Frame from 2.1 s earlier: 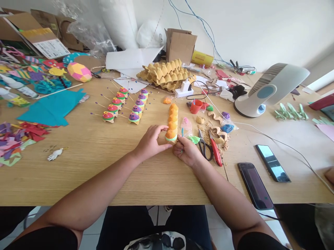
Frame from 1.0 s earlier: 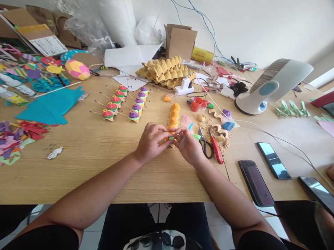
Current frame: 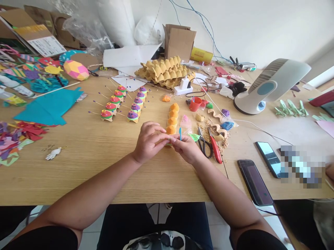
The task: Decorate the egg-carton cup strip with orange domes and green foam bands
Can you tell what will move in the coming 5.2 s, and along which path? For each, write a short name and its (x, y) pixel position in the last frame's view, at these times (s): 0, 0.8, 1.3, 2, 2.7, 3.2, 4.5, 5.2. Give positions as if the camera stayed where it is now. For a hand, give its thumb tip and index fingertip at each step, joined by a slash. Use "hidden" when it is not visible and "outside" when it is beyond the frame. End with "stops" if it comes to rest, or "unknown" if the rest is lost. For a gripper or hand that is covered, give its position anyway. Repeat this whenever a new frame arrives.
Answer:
small blue modelling tool: (181, 134) (188, 135) (187, 138) (188, 142) (188, 142) (181, 144) (180, 140) (181, 139)
thin green foam clay band: (174, 136) (176, 135) (177, 134) (183, 138) (179, 137) hidden hidden hidden
right hand: (171, 139)/(169, 139) (177, 132)/(178, 138) (176, 136)/(176, 134) (181, 139)/(179, 140) (177, 137)/(175, 137) (170, 141)/(170, 146) (169, 139)/(169, 143) (170, 138)/(169, 140)

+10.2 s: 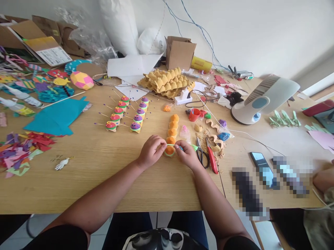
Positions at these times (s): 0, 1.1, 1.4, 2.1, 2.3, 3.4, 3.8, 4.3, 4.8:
left hand: (166, 145)/(166, 146) (165, 141)/(164, 143) (164, 141)/(164, 143) (164, 144)/(164, 145) (164, 143)/(164, 145) (164, 141)/(164, 141) stops
right hand: (174, 145)/(175, 149) (175, 144)/(176, 145) (176, 145)/(175, 146) (176, 146)/(175, 147) (176, 146)/(175, 147) (177, 143)/(176, 143) (176, 143)/(177, 143) (178, 143)/(176, 141) (177, 144)/(175, 144)

